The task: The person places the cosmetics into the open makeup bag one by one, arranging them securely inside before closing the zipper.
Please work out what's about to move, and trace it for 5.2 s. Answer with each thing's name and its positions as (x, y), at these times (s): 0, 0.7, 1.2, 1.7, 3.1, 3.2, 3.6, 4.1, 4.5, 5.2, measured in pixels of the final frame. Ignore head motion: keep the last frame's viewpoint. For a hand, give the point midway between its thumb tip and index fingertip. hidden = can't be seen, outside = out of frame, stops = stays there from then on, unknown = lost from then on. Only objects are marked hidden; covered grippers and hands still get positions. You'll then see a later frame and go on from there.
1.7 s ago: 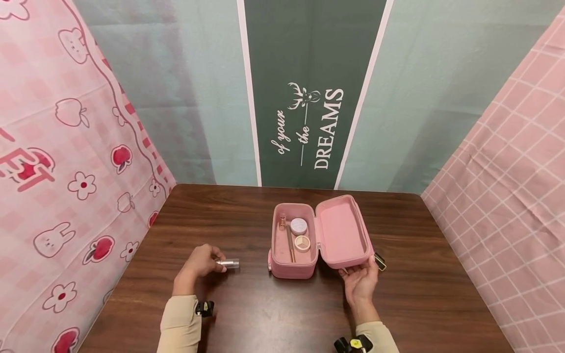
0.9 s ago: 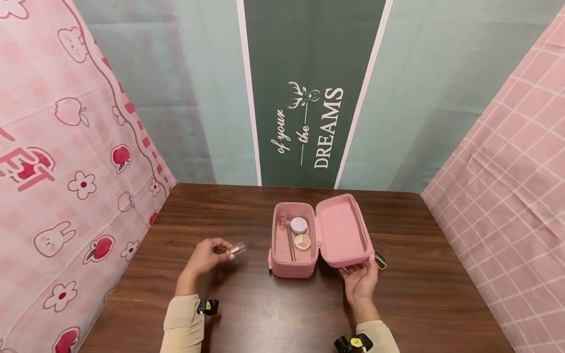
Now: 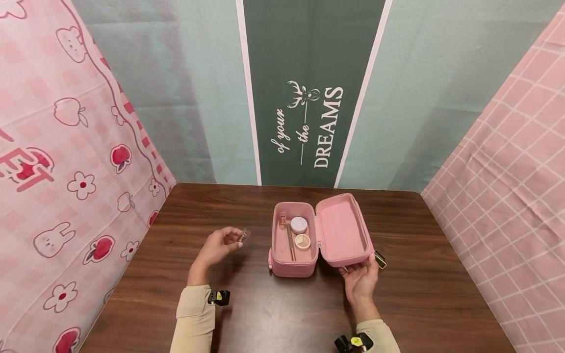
clear-cased pink lipstick: (243, 237) (251, 226) (255, 223) (261, 218) (282, 218) (282, 219) (281, 219) (282, 224) stops
left hand: (246, 243) (254, 230) (260, 224) (266, 220) (284, 214) (284, 214) (283, 214) (285, 219) (287, 222) (288, 223)

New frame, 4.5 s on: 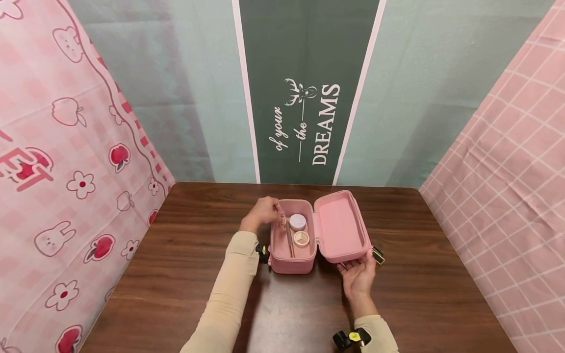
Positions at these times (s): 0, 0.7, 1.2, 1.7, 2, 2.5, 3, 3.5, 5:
clear-cased pink lipstick: (282, 223) (283, 225) (282, 227) (281, 228) (272, 232) stops
left hand: (285, 219) (286, 221) (287, 221) (285, 224) (285, 224) (285, 224) (286, 220) (284, 220) (281, 207)
right hand: (369, 252) (369, 252) (369, 251) (369, 251) (369, 251) (369, 251) (369, 252) (369, 252) (348, 254)

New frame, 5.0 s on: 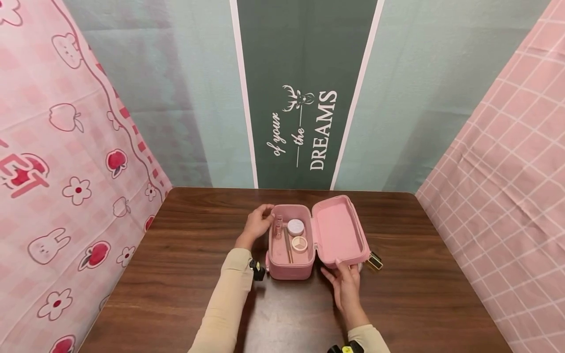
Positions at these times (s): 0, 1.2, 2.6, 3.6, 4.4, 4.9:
pink makeup bag: (312, 238) (307, 234) (300, 233) (298, 232) (292, 228) (291, 227)
left hand: (279, 212) (269, 225) (269, 229) (265, 223) (263, 239) (264, 243)
right hand: (346, 258) (350, 242) (335, 248) (326, 252) (332, 240) (333, 239)

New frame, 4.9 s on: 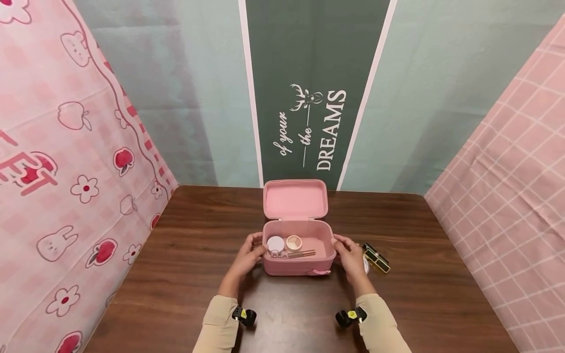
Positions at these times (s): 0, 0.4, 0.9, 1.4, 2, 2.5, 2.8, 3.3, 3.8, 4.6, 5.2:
pink makeup bag: (298, 228) (297, 229) (298, 229) (295, 230) (287, 233) (284, 235) stops
round white powder compact: (365, 265) (365, 265) (365, 265) (365, 265) (365, 265) (365, 265) (365, 265) (365, 265) (365, 265) (353, 264) (359, 266)
left hand: (270, 244) (269, 240) (271, 217) (267, 224) (271, 242) (281, 252) (281, 253) (287, 257) stops
right hand: (340, 241) (337, 254) (334, 257) (338, 251) (337, 236) (331, 235) (330, 237) (330, 232) (335, 248) (366, 263) (369, 270)

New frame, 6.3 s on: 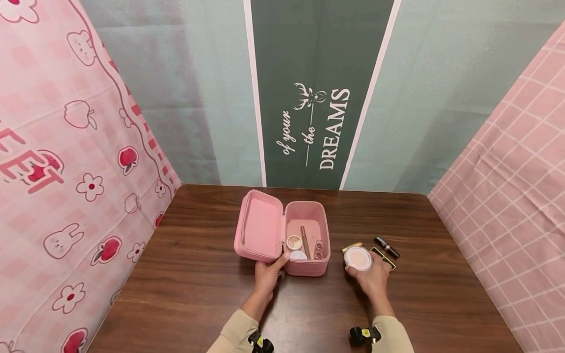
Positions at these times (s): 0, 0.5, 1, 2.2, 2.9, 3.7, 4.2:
round white powder compact: (358, 259) (353, 247) (346, 233) (304, 213) (295, 222) stops
right hand: (367, 266) (362, 253) (354, 237) (314, 221) (305, 231) (300, 234) (306, 232)

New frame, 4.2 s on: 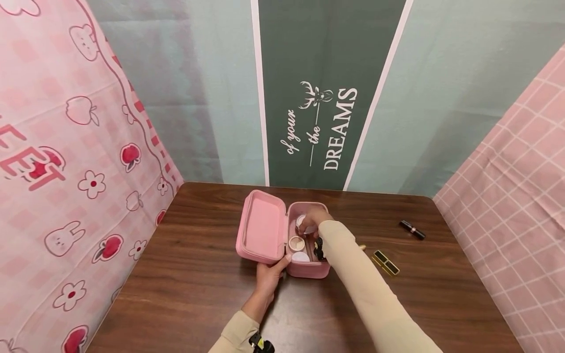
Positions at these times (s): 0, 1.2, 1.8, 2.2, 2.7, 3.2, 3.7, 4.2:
right hand: (309, 233) (315, 223) (333, 234) (343, 241) (358, 253) (381, 252) (405, 246) (426, 242)

